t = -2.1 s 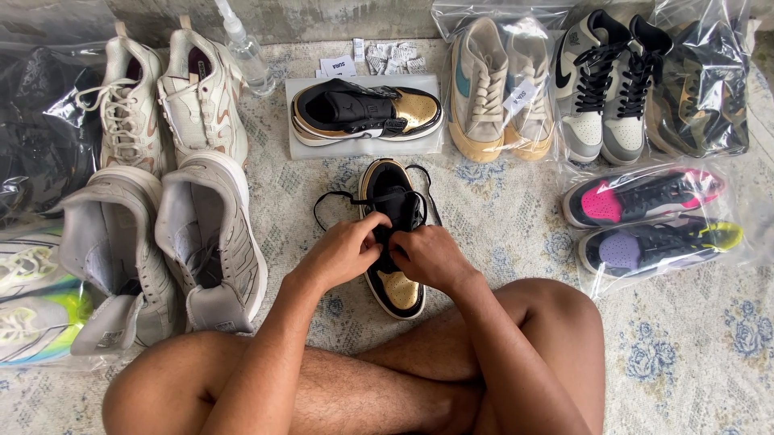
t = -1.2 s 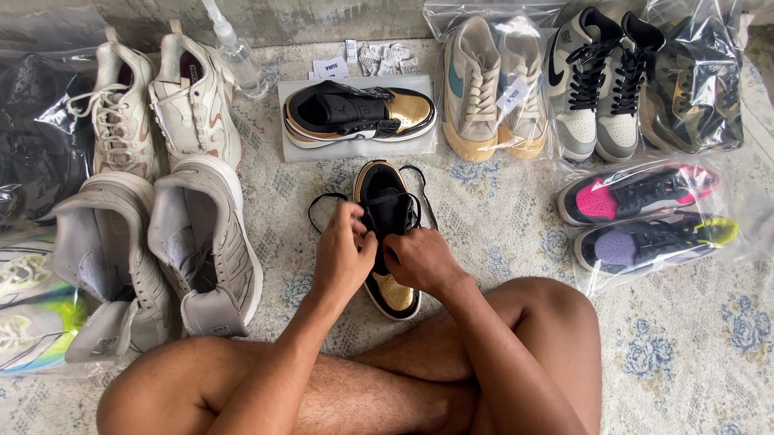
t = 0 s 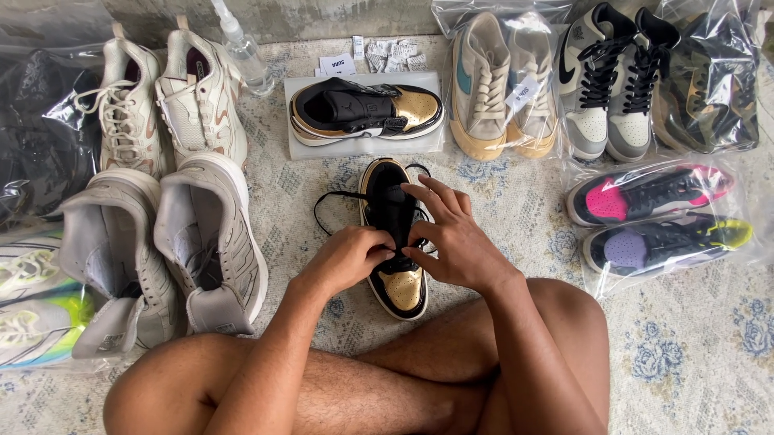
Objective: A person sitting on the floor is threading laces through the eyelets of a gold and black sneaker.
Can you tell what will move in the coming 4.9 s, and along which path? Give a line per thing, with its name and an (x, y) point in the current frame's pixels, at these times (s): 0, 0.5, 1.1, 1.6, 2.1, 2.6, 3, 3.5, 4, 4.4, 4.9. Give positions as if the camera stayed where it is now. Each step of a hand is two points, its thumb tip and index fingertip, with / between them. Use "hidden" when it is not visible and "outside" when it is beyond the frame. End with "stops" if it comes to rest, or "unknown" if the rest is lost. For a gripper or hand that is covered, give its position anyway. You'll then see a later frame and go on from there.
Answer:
black shoelace: (397, 253) (408, 246) (422, 244) (420, 244) (406, 243) (389, 246) (391, 239) (391, 252) (394, 251) (394, 255) (376, 258)
left hand: (383, 255)/(393, 249) (379, 254)/(391, 237) (388, 260)/(396, 261) (395, 258)/(398, 265) (372, 253)/(376, 267) (309, 228)/(303, 250) (307, 229)/(306, 247) (307, 287)/(305, 297) (312, 287)/(314, 286) (331, 284)/(329, 288) (351, 261)/(352, 274)
right hand: (409, 252)/(418, 247) (429, 227)/(444, 235) (471, 217)/(479, 229) (446, 226)/(457, 236) (443, 227)/(453, 238) (440, 236)/(446, 244) (436, 235)/(434, 244) (453, 233)/(453, 233) (462, 232)/(460, 237) (433, 243)/(432, 232) (385, 257)/(389, 272)

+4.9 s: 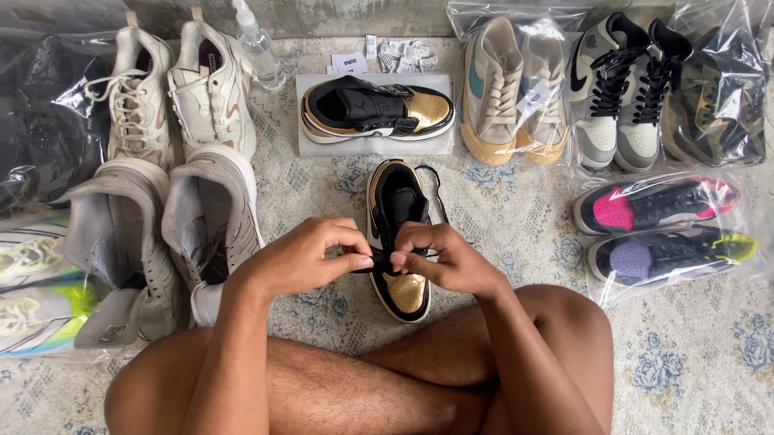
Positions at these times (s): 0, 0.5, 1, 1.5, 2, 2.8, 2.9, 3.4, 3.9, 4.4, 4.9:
gold and black sneaker: (399, 240) (399, 240) (399, 240) (399, 240) (399, 240) (399, 240) (399, 240) (400, 237) (401, 238) (399, 232) (404, 210)
black shoelace: (387, 260) (398, 245) (399, 250) (402, 252) (418, 250) (413, 239) (423, 240) (426, 234) (425, 242) (437, 242) (442, 247)
left hand: (362, 262)/(363, 274) (313, 252)/(308, 262) (297, 268)/(301, 270) (315, 256)/(320, 226) (411, 244)/(411, 255) (409, 218)/(405, 233) (406, 218)/(401, 216) (413, 217)/(371, 194) (413, 223)/(373, 191) (415, 228)/(369, 172) (419, 230)/(376, 154)
right hand: (397, 259)/(400, 274) (466, 236)/(470, 255) (478, 234)/(487, 246) (467, 237)/(472, 237) (433, 248)/(431, 228) (431, 231)/(428, 220) (439, 223)/(441, 216) (472, 203)/(471, 193) (418, 216)/(443, 202) (440, 214)/(452, 198) (451, 214)/(460, 198)

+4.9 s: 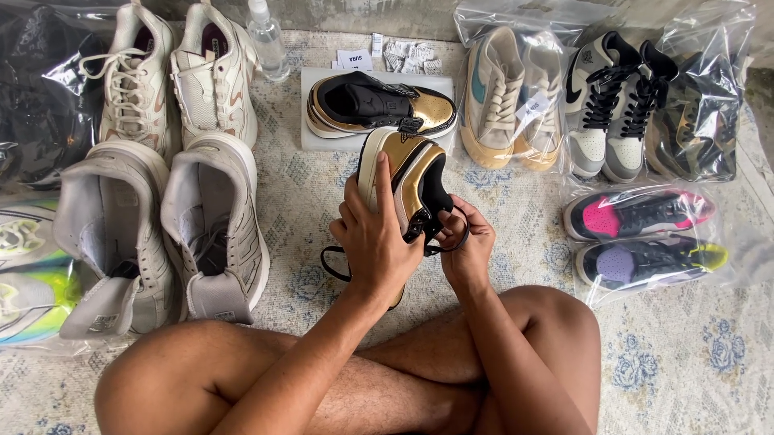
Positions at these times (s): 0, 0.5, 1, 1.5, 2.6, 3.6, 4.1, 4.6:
gold and black sneaker: (402, 211) (403, 213) (403, 209) (411, 198) (401, 219) stops
black shoelace: (435, 249) (437, 251) (438, 250) (449, 255) (419, 228) (408, 228) (405, 227) (411, 230)
left hand: (417, 232)/(381, 155) (413, 233)/(437, 177) (409, 230)/(429, 173) (427, 232)/(440, 179) (401, 214)/(400, 213) (401, 210)/(399, 210) (403, 211)/(399, 211) (405, 227)/(406, 215)
right hand: (446, 217)/(455, 202) (451, 218)/(459, 203) (450, 216)/(459, 200) (460, 210)/(474, 191) (441, 202)/(441, 194) (413, 216)/(417, 213) (406, 221)/(410, 216) (412, 222)/(416, 215)

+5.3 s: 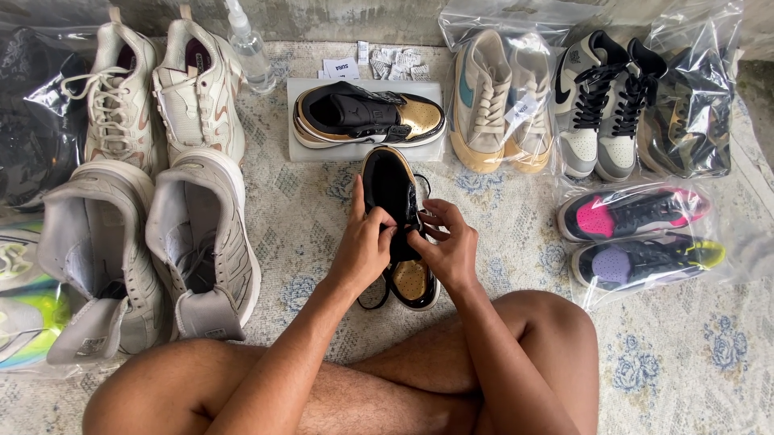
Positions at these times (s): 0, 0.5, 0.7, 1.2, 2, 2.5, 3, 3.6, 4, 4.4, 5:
gold and black sneaker: (397, 227) (375, 234) (374, 233) (380, 228) stops
black shoelace: (408, 238) (397, 242) (395, 244) (405, 243) (407, 238) (394, 231) (393, 236) (392, 241) stops
left hand: (392, 229)/(389, 226) (380, 237)/(378, 236) (379, 237)/(379, 235) (393, 231)/(395, 227) (388, 234)/(390, 230) (372, 207)/(369, 203) (353, 186)/(353, 187) stops
right hand: (411, 231)/(428, 205) (405, 240)/(413, 204) (401, 237)/(401, 209) (416, 219)/(424, 176) (422, 222)/(425, 178) (421, 220)/(422, 179) (419, 223)/(422, 203) (425, 244)/(424, 207) (419, 241)/(425, 204) (439, 261)/(425, 230) (424, 246)/(414, 221)

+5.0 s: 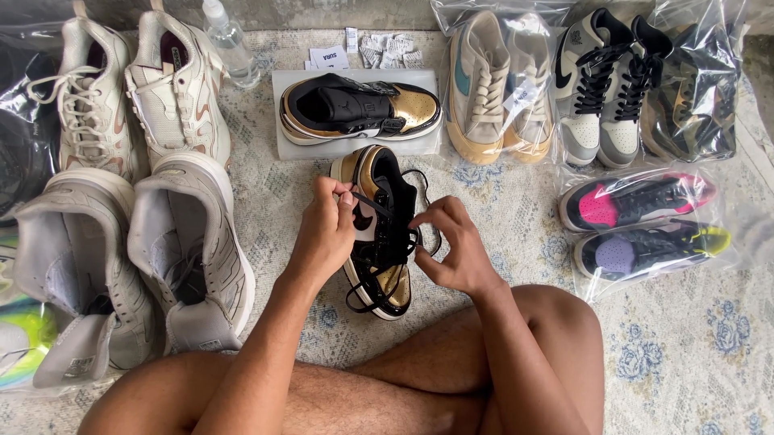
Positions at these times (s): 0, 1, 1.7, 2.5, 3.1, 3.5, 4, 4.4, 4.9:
black shoelace: (391, 249) (384, 244) (371, 242) (371, 254) (377, 255) (391, 248) (401, 243) (406, 240) (405, 237)
left hand: (343, 195)/(343, 194) (330, 201)/(331, 200) (322, 210)/(318, 210) (359, 258)/(362, 247) (362, 250)/(358, 246) (361, 251)/(359, 249) (379, 235)/(376, 229) (376, 240)/(370, 240) (370, 242)/(363, 247)
right hand: (420, 252)/(409, 226) (400, 221)/(417, 218) (385, 230)/(397, 215) (380, 259)/(374, 255) (386, 251)/(387, 252) (402, 240)/(406, 246) (423, 238)/(432, 253) (432, 210)/(443, 240) (437, 206)/(456, 239)

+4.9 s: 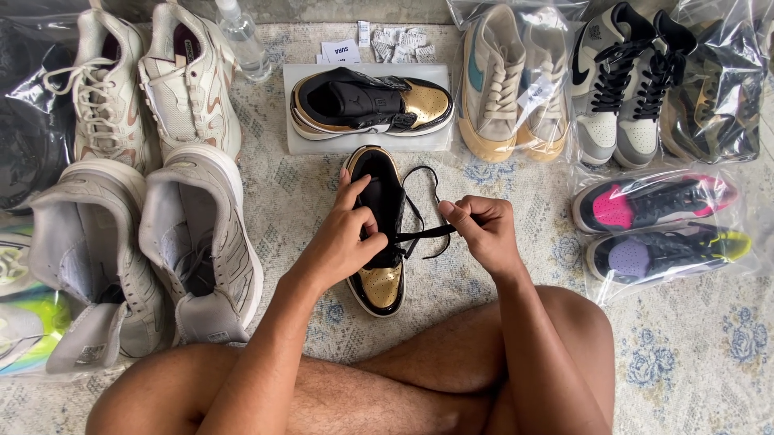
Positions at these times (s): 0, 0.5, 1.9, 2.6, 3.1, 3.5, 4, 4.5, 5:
gold and black sneaker: (376, 231) (374, 232) (381, 224) (381, 225) (393, 236) (390, 228) stops
black shoelace: (412, 236) (411, 236) (405, 245) (404, 248) (406, 264) (398, 266) (401, 258) stops
left hand: (378, 240)/(370, 245) (374, 244)/(367, 247) (406, 217)/(361, 153) (402, 215)/(371, 148) (389, 237)/(368, 152) (356, 243)/(369, 150) (373, 221)/(373, 164) (384, 214)/(370, 207) (395, 222)/(388, 218)
right hand: (445, 205)/(465, 238) (436, 210)/(460, 240) (423, 213)/(409, 201) (425, 219)/(411, 206) (422, 228)/(420, 176) (402, 241)/(426, 180) (396, 238)/(430, 175) (397, 242)/(423, 174) (394, 242)/(417, 177)

